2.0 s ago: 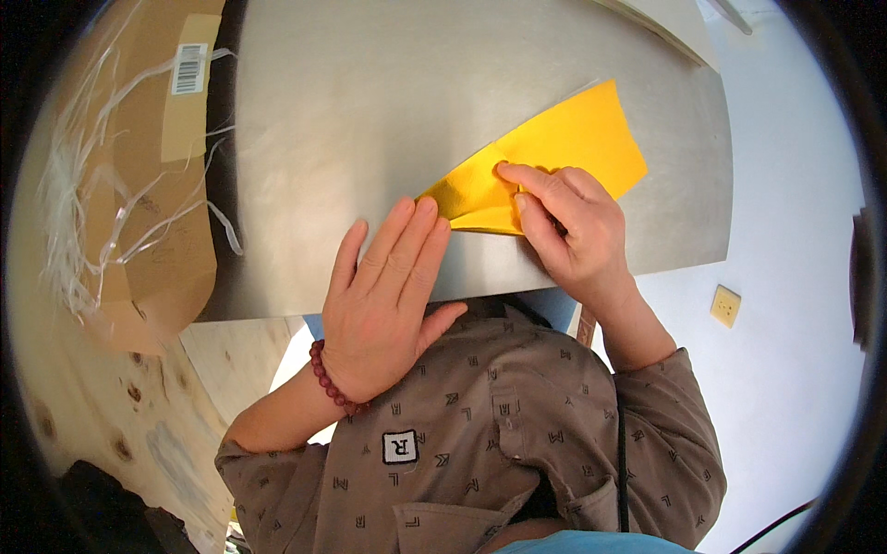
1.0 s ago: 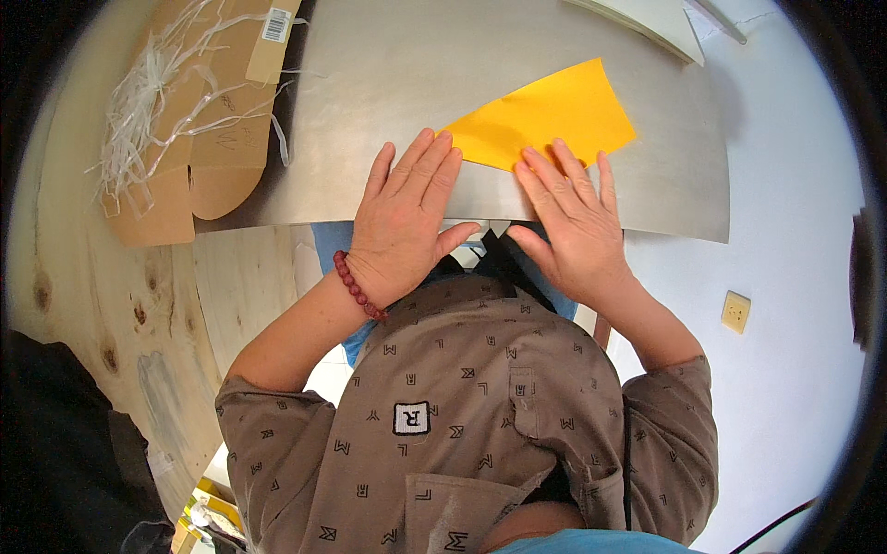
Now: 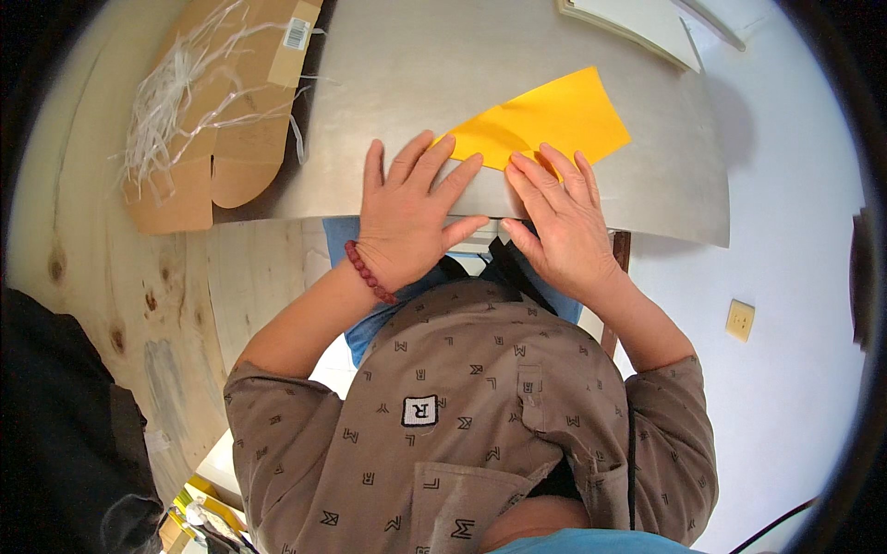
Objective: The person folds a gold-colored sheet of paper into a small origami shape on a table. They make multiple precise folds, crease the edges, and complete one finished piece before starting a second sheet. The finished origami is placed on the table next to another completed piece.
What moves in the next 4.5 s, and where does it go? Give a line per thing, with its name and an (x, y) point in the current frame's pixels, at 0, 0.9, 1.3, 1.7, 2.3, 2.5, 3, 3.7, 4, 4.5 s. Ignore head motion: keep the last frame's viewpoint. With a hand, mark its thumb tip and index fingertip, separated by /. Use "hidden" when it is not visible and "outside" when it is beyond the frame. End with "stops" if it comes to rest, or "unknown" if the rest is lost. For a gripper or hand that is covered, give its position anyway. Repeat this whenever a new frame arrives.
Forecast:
gold paper sheet: (543, 122) (547, 126) (546, 149) (546, 150) (545, 135) (544, 132) (547, 142) stops
left hand: (476, 220)/(476, 160) (436, 206)/(423, 152) (437, 224)/(437, 179) (462, 223)/(481, 193) (617, 235)/(639, 203) (574, 210)/(576, 201) (537, 114)/(551, 97) (497, 182)/(507, 153) (477, 211)/(493, 178) (488, 217)/(494, 199)
right hand: (509, 224)/(515, 168) (541, 225)/(542, 179) (547, 225)/(551, 203) (547, 230)/(551, 206) (580, 125)/(575, 110) (577, 129)/(571, 110) (573, 134)/(569, 101) (567, 142)/(572, 112) (558, 166)/(552, 144) (544, 193)/(541, 170)

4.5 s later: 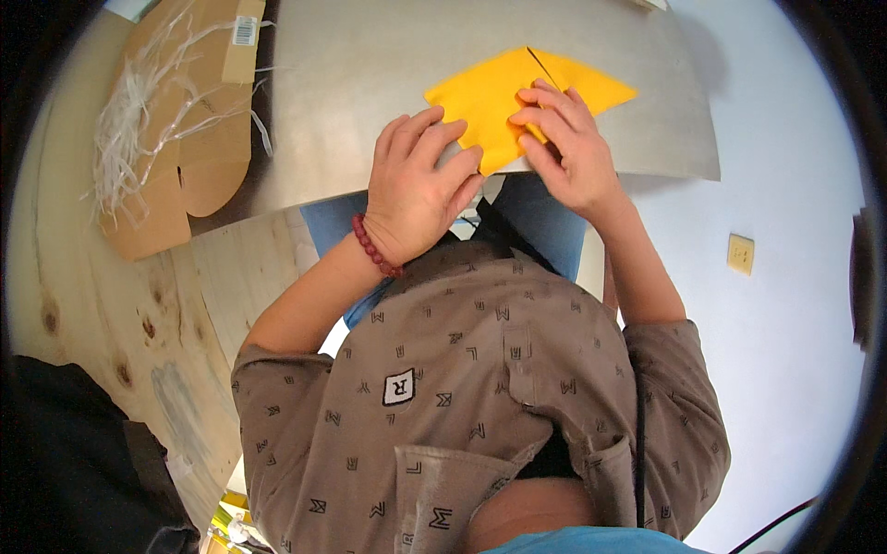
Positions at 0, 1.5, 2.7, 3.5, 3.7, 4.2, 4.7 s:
gold paper sheet: (514, 94) (535, 81) (535, 79) (531, 77) (527, 76) (523, 85) (514, 78)
left hand: (470, 176)/(473, 157) (453, 114)/(440, 112) (494, 90)/(485, 89) (496, 89)/(490, 86) (499, 86)/(490, 91) stops
right hand: (524, 144)/(518, 121) (531, 106)/(542, 109) (529, 112)/(532, 110) (526, 112)/(530, 106) (533, 108)/(538, 94) (526, 65)/(525, 60) (514, 88)/(520, 90)

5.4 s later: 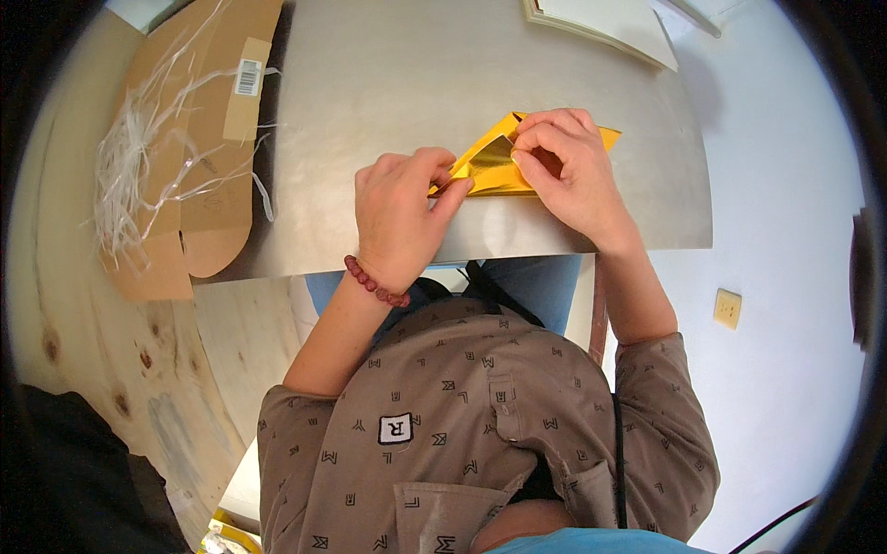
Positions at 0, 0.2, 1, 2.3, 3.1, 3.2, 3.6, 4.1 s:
left hand: (463, 184)/(452, 167) (463, 186)/(451, 160) (488, 281)/(488, 210) (503, 291)/(490, 202) (493, 293)/(481, 199) (494, 293)/(482, 199) (488, 289)/(477, 199) (483, 291)/(472, 200)

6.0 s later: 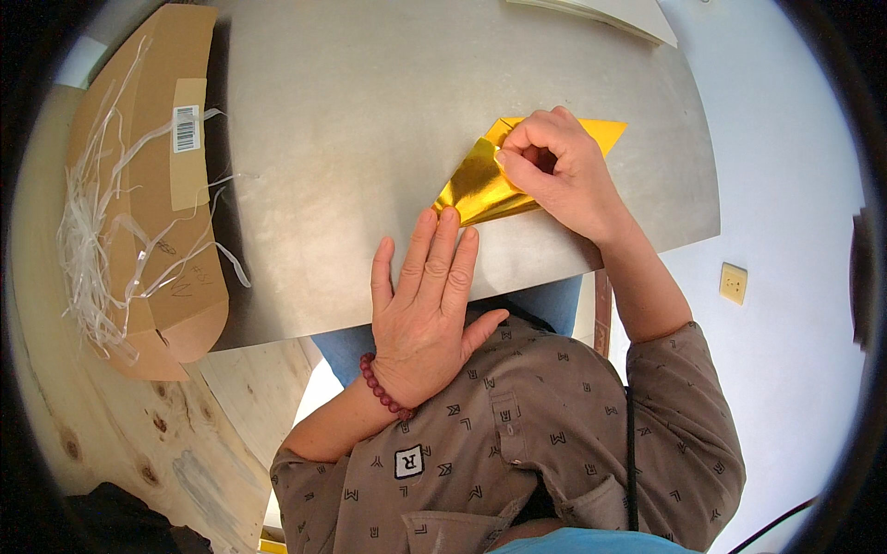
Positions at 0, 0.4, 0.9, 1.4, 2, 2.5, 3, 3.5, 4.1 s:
right hand: (502, 159)/(517, 165) (503, 161)/(525, 166) (503, 160)/(523, 163) (498, 161)/(521, 166) (499, 158)/(519, 164) (504, 158)/(526, 164) (507, 155)/(527, 162) (500, 155)/(506, 149) (501, 150)/(503, 147)

